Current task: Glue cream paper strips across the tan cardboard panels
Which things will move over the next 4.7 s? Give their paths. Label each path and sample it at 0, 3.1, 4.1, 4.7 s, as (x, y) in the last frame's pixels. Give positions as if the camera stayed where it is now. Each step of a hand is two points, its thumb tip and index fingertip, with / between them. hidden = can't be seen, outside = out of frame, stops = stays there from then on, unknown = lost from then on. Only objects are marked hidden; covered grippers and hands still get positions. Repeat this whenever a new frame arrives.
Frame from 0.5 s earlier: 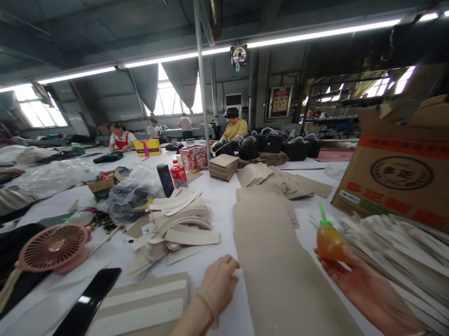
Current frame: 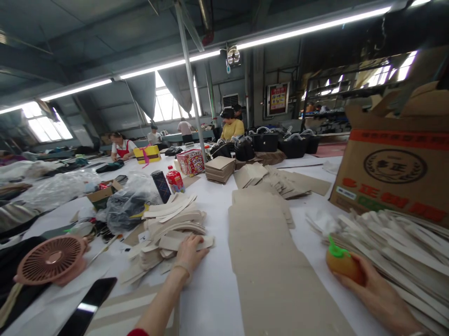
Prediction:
wide cream paper strip: (187, 243) outside outside outside
left hand: (207, 247)/(203, 242) outside outside outside
right hand: (336, 268)/(345, 253) outside outside outside

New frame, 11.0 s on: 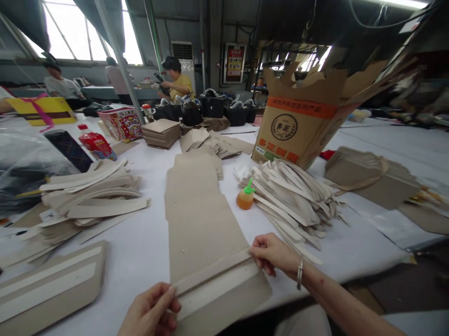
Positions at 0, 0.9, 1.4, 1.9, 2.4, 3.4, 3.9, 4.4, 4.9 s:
right hand: (248, 250)/(255, 255) (243, 246)/(250, 251) (244, 247)/(249, 251) (244, 246)/(250, 252) (243, 246)/(249, 254) (246, 251)/(235, 249) unknown

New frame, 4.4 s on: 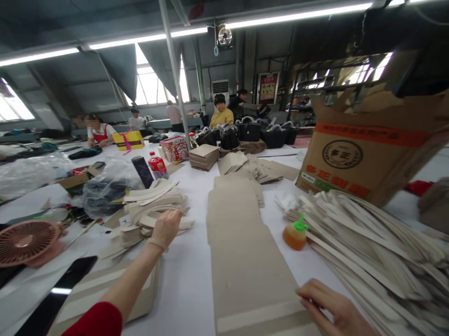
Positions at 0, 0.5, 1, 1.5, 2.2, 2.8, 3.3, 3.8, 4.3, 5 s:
wide cream paper strip: (168, 222) (167, 224) (185, 224) (254, 281) (254, 269) (254, 280) stops
left hand: (185, 221)/(183, 216) (187, 232)/(184, 237) (202, 224)/(204, 225) (223, 283)/(214, 295) (228, 267)/(216, 285) (226, 277)/(215, 297) unknown
right hand: (301, 299)/(296, 306) (302, 315)/(291, 310) (277, 281)/(269, 262) (286, 268)/(297, 278) (287, 265)/(295, 271) (292, 277)/(298, 284) (292, 275)/(298, 285) (290, 274)/(297, 284) (286, 276)/(298, 287) (285, 276)/(298, 289)

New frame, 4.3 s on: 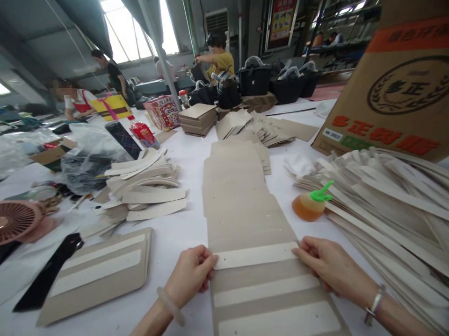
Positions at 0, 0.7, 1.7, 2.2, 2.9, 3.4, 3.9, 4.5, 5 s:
wide cream paper strip: (255, 255) (255, 255) (266, 256) (258, 257) stops
narrow cream paper strip: hidden hidden hidden hidden hidden (373, 239) (435, 278) (268, 288) (258, 258)
left hand: (219, 255)/(212, 266) (220, 257)/(212, 268) (220, 268)/(243, 258) (238, 285)/(250, 264) (226, 281)/(245, 266) unknown
right hand: (294, 250)/(308, 263) (293, 249)/(307, 264) (302, 252)/(288, 240) (289, 263)/(279, 265) (345, 252)/(333, 251) (366, 236)/(358, 235) (416, 249)/(405, 255) (296, 297)/(286, 290) (308, 255)/(315, 254)

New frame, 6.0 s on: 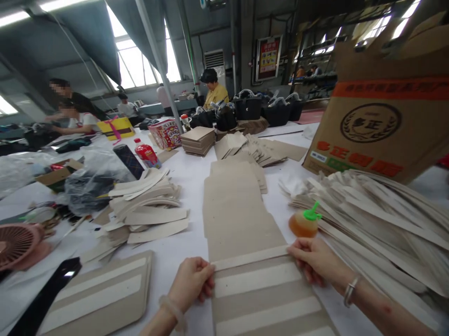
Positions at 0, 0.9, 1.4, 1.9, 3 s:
right hand: (284, 248)/(296, 257) (284, 248)/(293, 258) (285, 249)/(292, 254) (285, 248)/(292, 254) (286, 259)/(274, 263)

